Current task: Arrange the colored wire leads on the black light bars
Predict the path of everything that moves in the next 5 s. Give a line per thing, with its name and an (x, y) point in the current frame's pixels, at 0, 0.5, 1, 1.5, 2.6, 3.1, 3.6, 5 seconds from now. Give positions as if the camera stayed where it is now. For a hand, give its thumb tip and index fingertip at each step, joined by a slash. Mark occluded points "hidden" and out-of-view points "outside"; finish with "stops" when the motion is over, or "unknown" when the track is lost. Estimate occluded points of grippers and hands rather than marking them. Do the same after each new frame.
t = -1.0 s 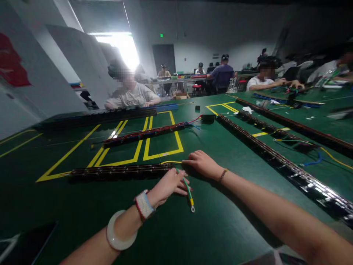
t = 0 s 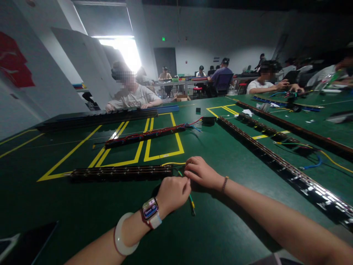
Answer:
black light bar with yellow and green leads: (122, 174) (123, 173) (125, 174) (125, 173) (127, 174) (126, 173) (126, 172) (139, 167)
left hand: (189, 182)/(185, 189) (197, 192)/(192, 198) (194, 182)/(192, 195) (183, 166)/(188, 168) (183, 167)/(188, 168) (184, 168)/(188, 173) (185, 167)/(188, 172) (191, 167)/(194, 184)
right hand: (186, 175)/(186, 174) (179, 178)/(180, 167) (184, 170)/(186, 170) (187, 172)/(181, 169) (192, 164)/(190, 163) (191, 164)/(190, 163) (190, 164)/(187, 163) (192, 174)/(194, 170)

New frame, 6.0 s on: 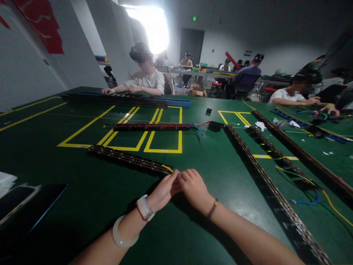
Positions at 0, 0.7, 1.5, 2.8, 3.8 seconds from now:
left hand: (180, 172)/(180, 175) (179, 171)/(186, 175) (181, 172)/(184, 179) (182, 181)/(177, 194) (180, 172)/(184, 177)
right hand: (180, 182)/(177, 179) (186, 189)/(188, 187) (190, 173)/(186, 170) (179, 180)/(181, 171) (183, 185)/(177, 178)

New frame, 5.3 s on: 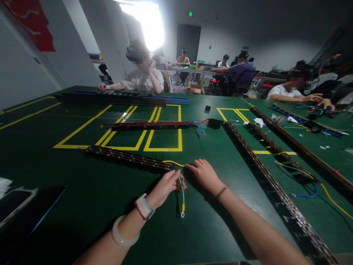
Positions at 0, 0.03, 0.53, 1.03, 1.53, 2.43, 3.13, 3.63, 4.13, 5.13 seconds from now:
left hand: (182, 170)/(183, 178) (182, 171)/(182, 178) (180, 175)/(176, 184) (180, 176)/(177, 181) (186, 182)/(183, 191) (180, 169)/(185, 172) (179, 170)/(185, 172) (180, 170)/(185, 175) (182, 173)/(184, 175) (182, 179)/(177, 185)
right hand: (192, 170)/(186, 165) (192, 170)/(186, 165) (193, 169)/(188, 163) (192, 169)/(186, 162) (179, 178)/(178, 164) (184, 175)/(183, 176) (182, 183)/(177, 175) (191, 170)/(190, 171) (189, 169)/(189, 171) (185, 165)/(184, 163)

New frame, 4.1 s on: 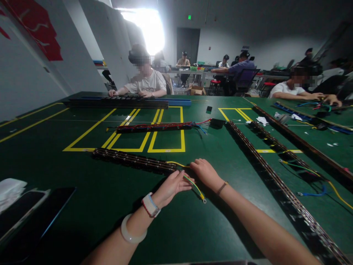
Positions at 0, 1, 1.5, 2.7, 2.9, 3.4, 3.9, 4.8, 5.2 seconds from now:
black light bar with yellow and green leads: (134, 160) (134, 161) (136, 160) (145, 134) stops
black light bar with yellow, green, blue and red leads: (277, 146) (277, 146) (277, 146) (277, 146) (277, 146) (279, 147) (289, 127) (142, 160) (134, 163)
left hand: (186, 172)/(188, 175) (186, 178)/(181, 185) (185, 186)/(180, 194) (185, 183)/(181, 193) (185, 183)/(180, 192) (185, 181)/(181, 191) (185, 180)/(181, 191) (186, 196)/(183, 204) (186, 195)/(183, 203)
right hand: (193, 169)/(193, 171) (189, 165)/(188, 163) (171, 170)/(173, 164) (188, 135)/(186, 124) (213, 129)/(211, 120) (281, 157)/(291, 157) (287, 135)/(297, 132) (154, 166)/(159, 158) (152, 170)/(156, 159)

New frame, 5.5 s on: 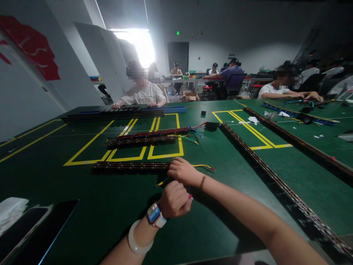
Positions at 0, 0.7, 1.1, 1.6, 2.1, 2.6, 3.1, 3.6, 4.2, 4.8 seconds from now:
left hand: (190, 197)/(186, 205) (171, 172)/(176, 162) (170, 170)/(175, 164) (163, 170)/(169, 166) (161, 170)/(166, 166) (187, 176)/(189, 181) (184, 174)/(185, 176) (185, 174)/(184, 178) (184, 175)/(186, 176) (183, 173)/(185, 177)
right hand: (170, 176)/(171, 177) (209, 181)/(200, 171) (187, 177)/(190, 165) (185, 178)/(188, 174) (188, 174)/(189, 175) (188, 175)/(190, 177) (183, 182)/(182, 181) (183, 182)/(188, 180) (187, 182)/(183, 178) (191, 179)/(192, 181)

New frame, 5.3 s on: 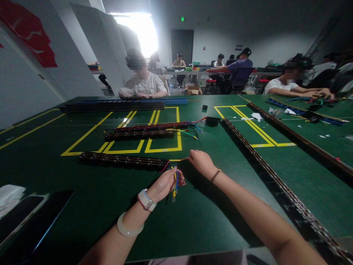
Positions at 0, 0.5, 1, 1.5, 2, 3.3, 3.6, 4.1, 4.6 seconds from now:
left hand: (177, 168)/(181, 173) (178, 168)/(185, 170) (177, 170)/(183, 170) (180, 173)/(184, 173) (181, 173)/(185, 172) (175, 176)/(170, 182) (179, 174)/(172, 183) (183, 182)/(178, 191) (179, 171)/(176, 181)
right hand: (189, 159)/(192, 158) (181, 166)/(180, 164) (180, 179)/(177, 181) (157, 157)/(156, 156) (156, 157)/(154, 152) (185, 164)/(185, 164) (184, 164)/(184, 161) (156, 163)/(157, 160) (185, 160)/(185, 161)

